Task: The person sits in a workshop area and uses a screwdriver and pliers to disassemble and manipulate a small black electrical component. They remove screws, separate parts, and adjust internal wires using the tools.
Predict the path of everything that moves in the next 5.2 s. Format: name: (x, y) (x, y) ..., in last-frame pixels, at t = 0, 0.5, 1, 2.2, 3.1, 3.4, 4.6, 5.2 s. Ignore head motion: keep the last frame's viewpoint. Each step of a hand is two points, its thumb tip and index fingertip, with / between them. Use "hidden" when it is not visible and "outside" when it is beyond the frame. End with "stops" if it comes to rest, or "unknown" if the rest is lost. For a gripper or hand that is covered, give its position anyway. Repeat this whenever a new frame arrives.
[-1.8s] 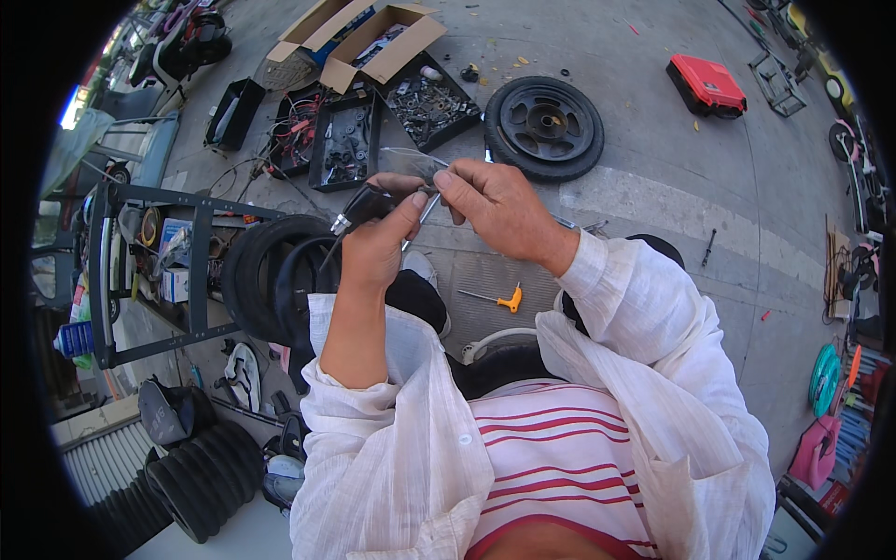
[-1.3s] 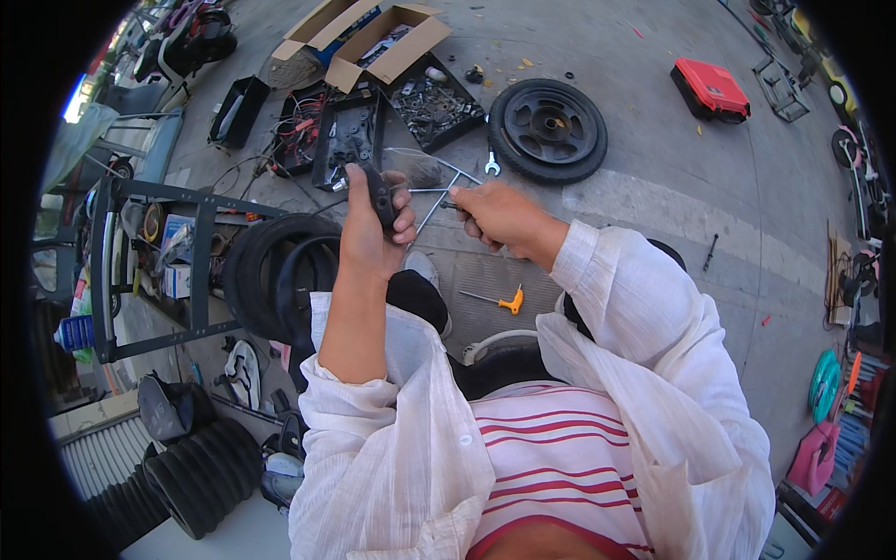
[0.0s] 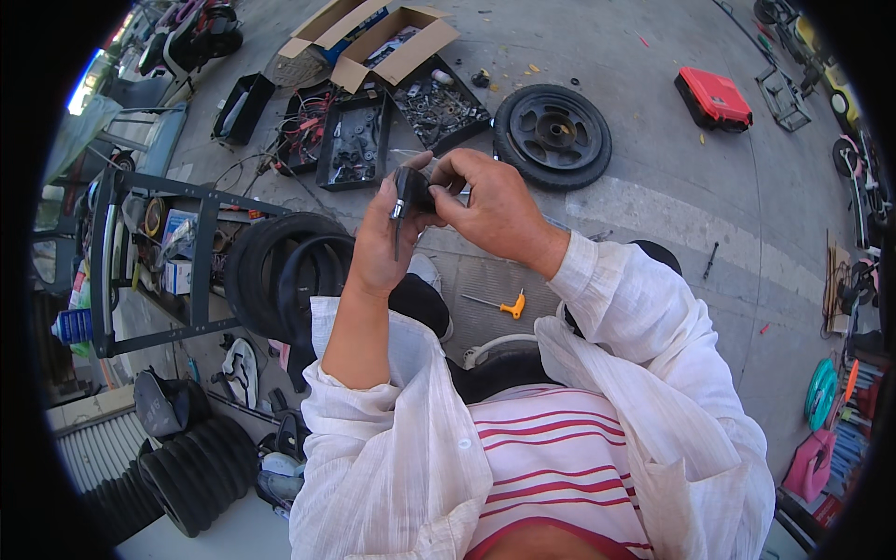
small black lever component with cable stub: (413, 190) (432, 203) (378, 176) (347, 141) (367, 154) (369, 161) (381, 174) (369, 166)
yellow and black long-nose pliers: hidden hidden (549, 248) (447, 143) (449, 212) (446, 213) (468, 221) (463, 206)
left hand: (385, 177)/(429, 158) (420, 192)/(445, 174) (340, 174)/(398, 161) (310, 143)/(360, 113) (321, 159)/(378, 127) (330, 165)/(384, 135) (351, 170)/(399, 156) (326, 159)/(372, 140)
right hand: (439, 198)/(447, 185) (454, 204)/(458, 187) (545, 222)/(549, 235) (453, 143)/(456, 175) (485, 229)/(455, 271) (481, 228)/(453, 268) (482, 239)/(482, 271) (493, 221)/(475, 253)

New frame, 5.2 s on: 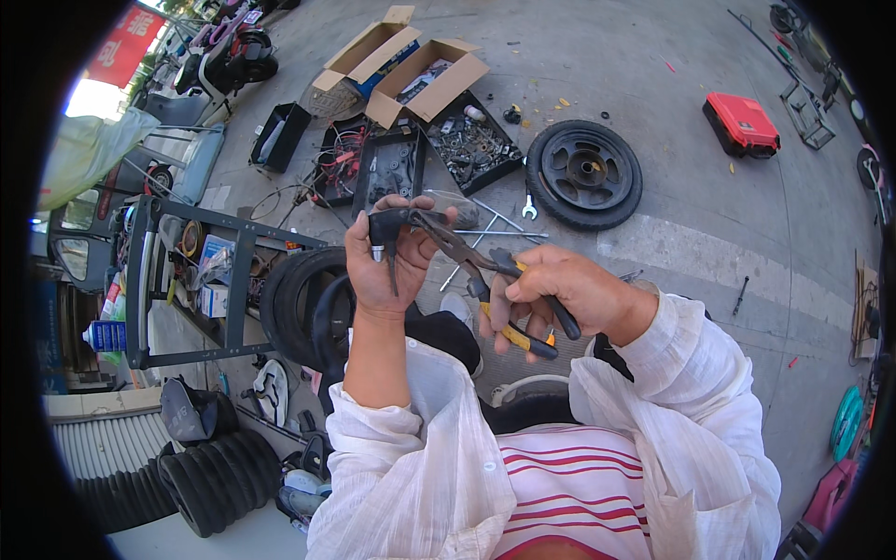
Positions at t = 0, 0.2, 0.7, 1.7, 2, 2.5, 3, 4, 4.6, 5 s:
small black lever component with cable stub: (399, 223) (404, 223) (471, 248) (475, 234) (475, 232) (408, 224) (412, 223) (417, 227) (417, 230) (418, 237)
yellow and black long-nose pliers: (486, 272) (490, 239) (498, 226) (511, 184) (507, 183) (486, 263) (481, 272) (490, 271) (492, 270) (489, 277)
left hand: (358, 214)/(401, 198) (355, 222)/(403, 196) (489, 286)/(456, 222) (453, 241)/(460, 227) (457, 244)/(463, 225) (408, 221)/(414, 217) (411, 225)/(413, 215) (418, 233)/(415, 215) (419, 238)/(414, 220) (424, 243)/(416, 229)
right hand: (513, 288)/(497, 316) (499, 265)/(483, 287) (494, 229)/(478, 250) (493, 238)/(493, 208) (499, 238)/(489, 210) (502, 289)/(481, 295) (508, 301)/(485, 313) (520, 295)/(501, 310) (523, 290)/(504, 309) (517, 298)/(501, 314)

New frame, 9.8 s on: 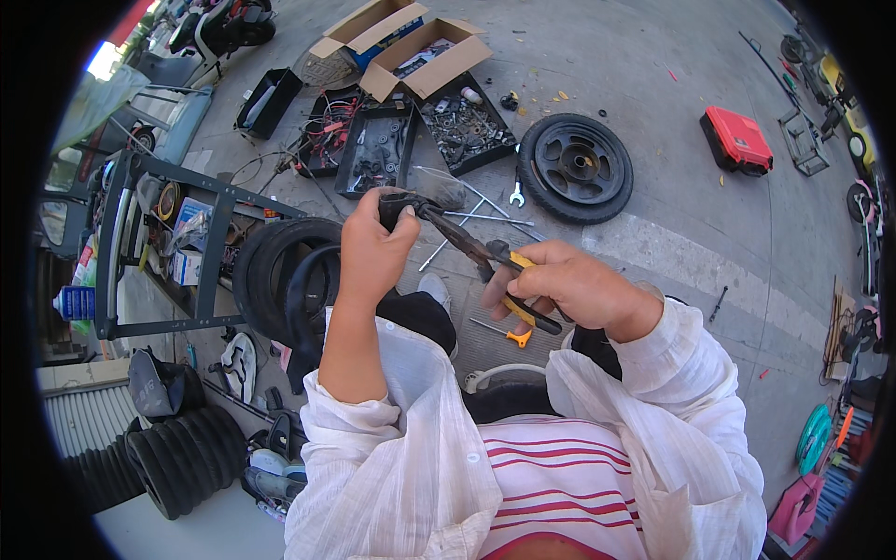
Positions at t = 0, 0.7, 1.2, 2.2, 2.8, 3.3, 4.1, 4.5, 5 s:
left hand: (412, 211)/(404, 201) (416, 215)/(410, 199) (416, 217)/(410, 200) (414, 216)/(407, 200) (414, 212)/(405, 196) (410, 210)/(402, 192) (404, 214)/(396, 192) (398, 196)/(393, 182) (403, 201)/(396, 183)
right hand: (516, 286)/(496, 301) (515, 281)/(494, 297) (518, 278)/(498, 299) (502, 285)/(493, 306) (502, 286)/(488, 306) (504, 285)/(485, 305) (511, 289)/(491, 312) (510, 282)/(476, 295) (506, 282)/(479, 300)

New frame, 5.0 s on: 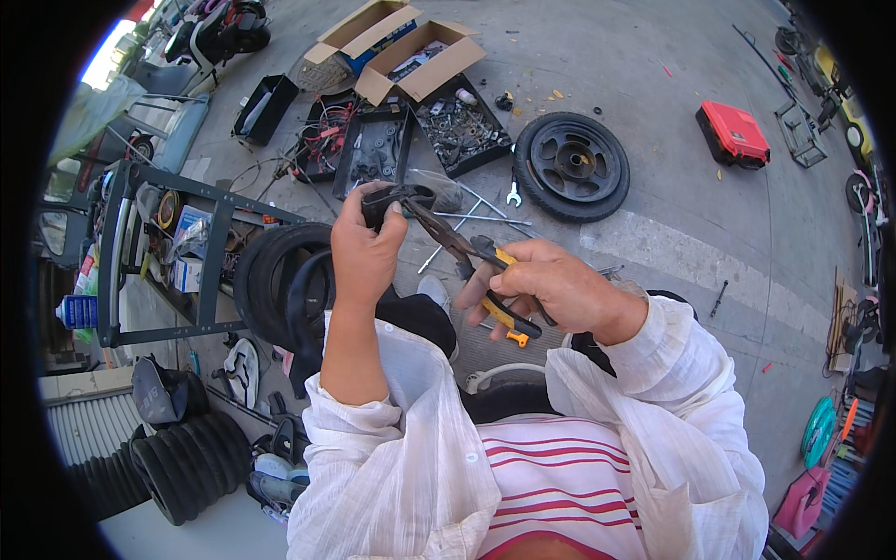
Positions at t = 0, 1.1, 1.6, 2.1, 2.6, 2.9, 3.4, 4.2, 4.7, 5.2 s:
small black lever component with cable stub: (393, 202) (402, 212) (401, 212) (401, 213) (401, 212) (399, 215) (402, 223) (395, 208) stops
left hand: (397, 204)/(389, 187) (405, 222)/(397, 200) (401, 221)/(397, 201) (404, 222)/(396, 201) (402, 220)/(397, 200) (402, 225)/(394, 203) (407, 233)/(400, 212) (388, 208)/(395, 203) (394, 211)/(393, 198) (384, 209)/(385, 196)
right hand: (498, 281)/(473, 300) (506, 289)/(490, 306) (505, 287)/(488, 302) (504, 288)/(485, 303) (505, 284)/(485, 303) (508, 283)/(490, 306) (505, 288)/(500, 313) (500, 285)/(491, 304) (495, 274)/(492, 284) (497, 277)/(491, 285)

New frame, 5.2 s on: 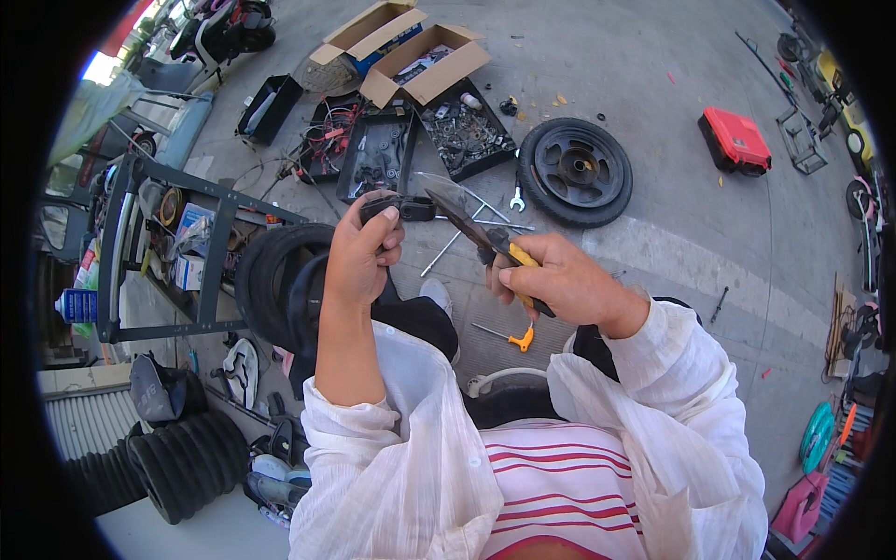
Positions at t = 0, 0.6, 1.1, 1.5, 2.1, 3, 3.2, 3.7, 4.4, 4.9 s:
small black lever component with cable stub: (396, 209) (457, 229) (474, 219) (491, 221) (460, 238) (336, 225) (380, 196) (445, 260) (70, 164) hidden
yellow and black long-nose pliers: (493, 245) (506, 209) (505, 192) (521, 210) (494, 227) (568, 196) (576, 161) (518, 253) (76, 207) hidden
left hand: (392, 209)/(393, 196) (452, 226)/(454, 211) (472, 225)/(475, 204) (494, 228)/(496, 212) (460, 228)/(473, 220) (322, 233)/(331, 215) (364, 195)/(375, 193) (432, 258)/(442, 261) (60, 174)/(82, 157) unknown
right hand: (506, 278)/(499, 287) (483, 253)/(493, 246) (492, 233)/(499, 223) (513, 226)/(509, 235) (477, 248)/(486, 260) (570, 225)/(567, 220) (571, 182)/(570, 177) (514, 266)/(527, 263) (71, 228)/(83, 197) unknown

